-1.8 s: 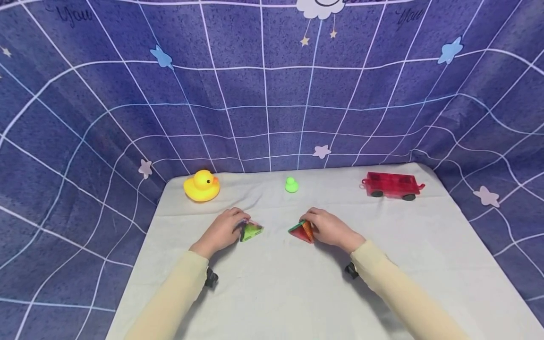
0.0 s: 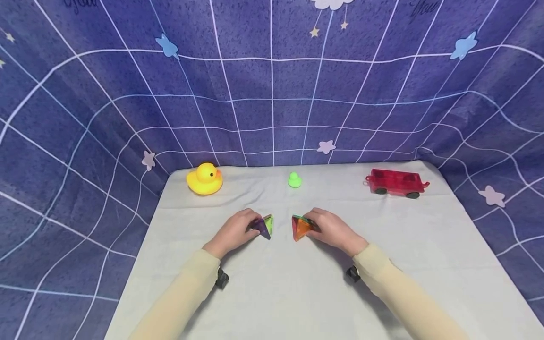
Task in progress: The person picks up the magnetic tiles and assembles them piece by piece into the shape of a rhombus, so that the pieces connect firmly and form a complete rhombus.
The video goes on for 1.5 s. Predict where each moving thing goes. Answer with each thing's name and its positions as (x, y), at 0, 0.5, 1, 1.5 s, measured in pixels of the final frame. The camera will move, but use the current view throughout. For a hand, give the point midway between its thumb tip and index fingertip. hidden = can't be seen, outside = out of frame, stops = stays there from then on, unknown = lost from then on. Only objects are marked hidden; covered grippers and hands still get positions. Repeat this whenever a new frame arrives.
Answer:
purple and green magnetic tile pyramid: (264, 226) (274, 226) (280, 227) (280, 227)
left hand: (255, 225) (264, 225) (270, 226) (271, 227)

